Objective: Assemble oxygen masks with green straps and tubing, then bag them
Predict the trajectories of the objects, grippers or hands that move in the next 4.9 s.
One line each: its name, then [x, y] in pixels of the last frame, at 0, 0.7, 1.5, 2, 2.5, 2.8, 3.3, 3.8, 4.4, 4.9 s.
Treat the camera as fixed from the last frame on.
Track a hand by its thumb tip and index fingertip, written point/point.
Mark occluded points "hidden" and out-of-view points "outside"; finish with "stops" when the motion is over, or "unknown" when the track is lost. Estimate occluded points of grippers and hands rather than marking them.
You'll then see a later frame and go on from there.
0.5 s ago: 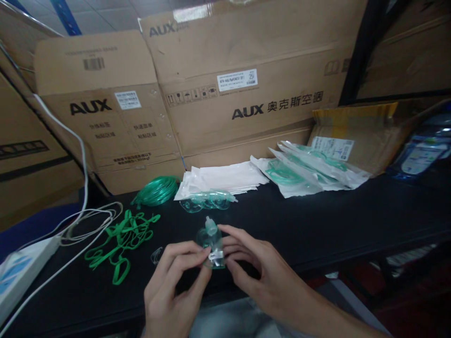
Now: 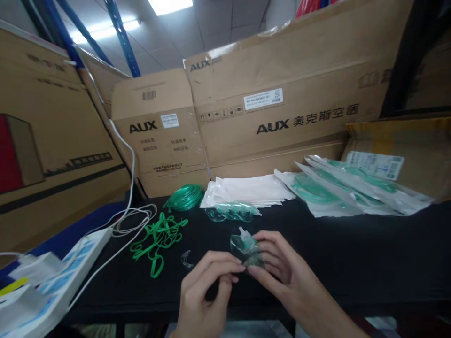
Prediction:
clear green oxygen mask: [246, 248] [265, 238] [268, 237] [296, 212] [291, 221] [287, 223] [284, 227] [282, 228] stops
green elastic strap: hidden [162, 226] [194, 207] [227, 187] [262, 259] [262, 263] [255, 269] [276, 302] [286, 282] [287, 281]
left hand: [225, 269]/[244, 275] [163, 225]/[161, 218] unknown
right hand: [245, 265]/[252, 243] [269, 249]/[267, 231] [273, 246]/[271, 229] [307, 214]/[301, 209] [297, 224]/[293, 214] [294, 227]/[290, 217] [291, 231]/[287, 220] [288, 236]/[287, 223] [287, 239]/[287, 226] [286, 235]/[286, 226]

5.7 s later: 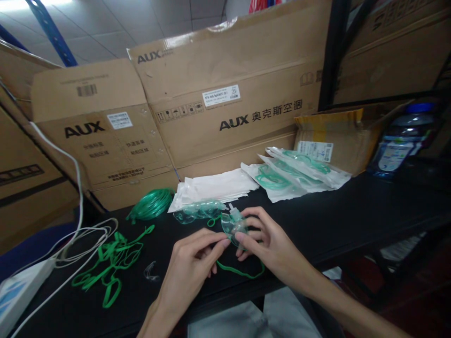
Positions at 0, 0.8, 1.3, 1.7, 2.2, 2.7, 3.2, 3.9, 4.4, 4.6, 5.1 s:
clear green oxygen mask: [233, 225] [234, 225] [233, 236] [235, 241] [233, 245] [228, 243] [225, 242] [250, 224] [248, 226] stops
green elastic strap: [241, 272] [238, 263] [239, 273] [240, 273] [241, 271] [240, 269] [245, 266] [246, 256] stops
left hand: [227, 244]/[230, 244] [225, 243]/[227, 237] [228, 246]/[229, 233] [230, 253]/[233, 235] [230, 254]/[231, 246] [225, 250]/[227, 241] [222, 247]/[222, 240] [206, 235]/[210, 228] [214, 227]/[215, 227] [219, 232]/[222, 234] [227, 236]/[227, 239]
right hand: [235, 233]/[240, 218] [235, 236]/[240, 218] [233, 239]/[231, 222] [235, 242]/[231, 244] [238, 242]/[235, 253] [246, 233]/[247, 242] [250, 228]/[251, 236] [241, 236]/[242, 229] [243, 237]/[243, 232] [242, 238]/[242, 233] [242, 242]/[241, 232]

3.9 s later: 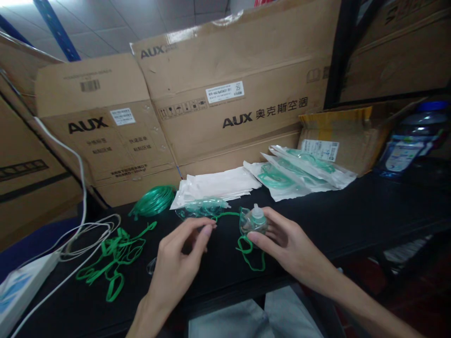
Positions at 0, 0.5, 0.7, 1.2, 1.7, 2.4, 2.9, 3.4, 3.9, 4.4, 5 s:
clear green oxygen mask: [253, 223] [251, 225] [250, 225] [250, 226] [252, 225] [250, 233] [248, 237] [248, 249] [244, 246] stops
green elastic strap: [249, 254] [251, 253] [251, 254] [250, 256] [246, 259] [245, 263] [238, 261] [239, 272] [246, 266] [234, 246] [235, 242]
left hand: [209, 233]/[212, 226] [216, 225]/[217, 225] [221, 230]/[224, 232] [229, 234]/[229, 237] [232, 226]/[236, 228] [227, 229]/[230, 234] [235, 229]/[235, 227] [244, 240]/[247, 237] [250, 250]/[247, 237] [238, 244]/[242, 235] [241, 246]/[245, 234]
right hand: [244, 234]/[245, 227] [245, 235]/[246, 231] [245, 236]/[245, 231] [245, 241]/[243, 230] [251, 240]/[253, 221] [248, 251]/[242, 227] [258, 248]/[243, 230] [247, 236]/[245, 235] [246, 239]/[247, 246] [244, 244]/[242, 241] [253, 233]/[251, 242]

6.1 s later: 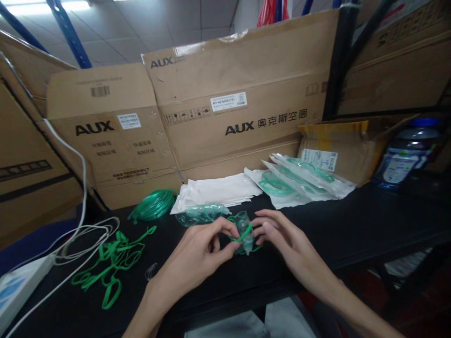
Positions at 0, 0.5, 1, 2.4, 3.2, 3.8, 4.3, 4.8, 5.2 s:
clear green oxygen mask: [244, 234] [247, 248] [279, 213] [257, 230] [267, 232] [289, 229] [283, 255] [242, 318] [244, 312]
green elastic strap: [242, 239] [244, 235] [240, 217] [266, 278] [268, 279] [301, 283] [289, 302] [250, 331] [252, 325]
coil of green tubing: hidden hidden hidden [157, 200] [115, 193] [205, 246] [219, 266] stops
left hand: [237, 246]/[238, 241] [240, 236]/[241, 235] [211, 217]/[208, 214] [158, 196]/[155, 195] [103, 178]/[117, 174] [230, 257]/[234, 239] [175, 257]/[201, 250] [177, 262]/[197, 255] [183, 263]/[195, 268]
right hand: [262, 226]/[254, 218] [251, 254]/[238, 226] [283, 204]/[275, 208] [254, 233]/[249, 235] [259, 230]/[263, 226] [282, 221]/[273, 215] [260, 273]/[264, 260] [242, 304]/[226, 314] [253, 302]/[226, 303]

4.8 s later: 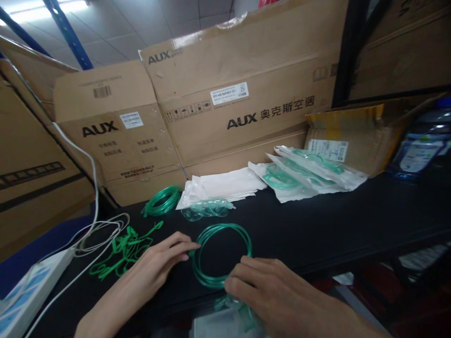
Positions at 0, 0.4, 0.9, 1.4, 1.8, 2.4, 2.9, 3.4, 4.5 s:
clear green oxygen mask: [245, 308] [247, 303] [250, 289] [249, 287] [255, 276] [256, 269] [237, 232] [237, 240] [238, 240]
green elastic strap: [254, 320] [256, 315] [260, 301] [261, 301] [283, 317] [279, 314] [279, 279] [271, 292] [259, 290]
coil of green tubing: [221, 255] [220, 257] [220, 264] [217, 270] [226, 255] [228, 250] [223, 251] [220, 253] [222, 256]
left hand: [182, 254]/[202, 248] [188, 256]/[200, 260] [217, 266]/[218, 268] [212, 265]/[210, 275] [205, 281]/[217, 256] [221, 279]/[233, 277] [219, 260]/[225, 257] [211, 249]/[217, 240] [213, 245]/[222, 241]
right hand: [245, 295]/[229, 304] [256, 293]/[230, 293] [260, 288]/[233, 283] [255, 288]/[231, 284] [254, 279]/[240, 270] [247, 273]/[237, 259] [228, 259]/[229, 239] [224, 246]/[223, 249] [226, 249]/[228, 252]

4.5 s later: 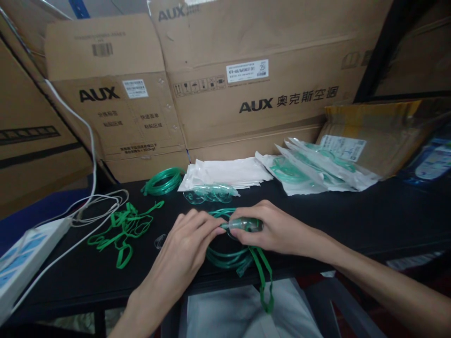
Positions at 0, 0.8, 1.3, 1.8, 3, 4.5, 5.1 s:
clear green oxygen mask: [245, 226] [245, 236] [245, 231] [247, 232] [234, 212] hidden [298, 175]
green elastic strap: [264, 276] [270, 287] [261, 282] [262, 283] [259, 264] hidden [310, 207]
coil of green tubing: [227, 240] [227, 240] [225, 240] [226, 239] [228, 245] hidden [285, 213]
left hand: [218, 229]/[227, 226] [218, 235]/[228, 238] [221, 233]/[227, 234] [218, 235]/[222, 234] [208, 224]/[212, 228] unknown
right hand: [232, 234]/[233, 237] [232, 244]/[235, 250] [229, 233]/[241, 245] [230, 234]/[237, 244] [250, 222]/[246, 214] unknown

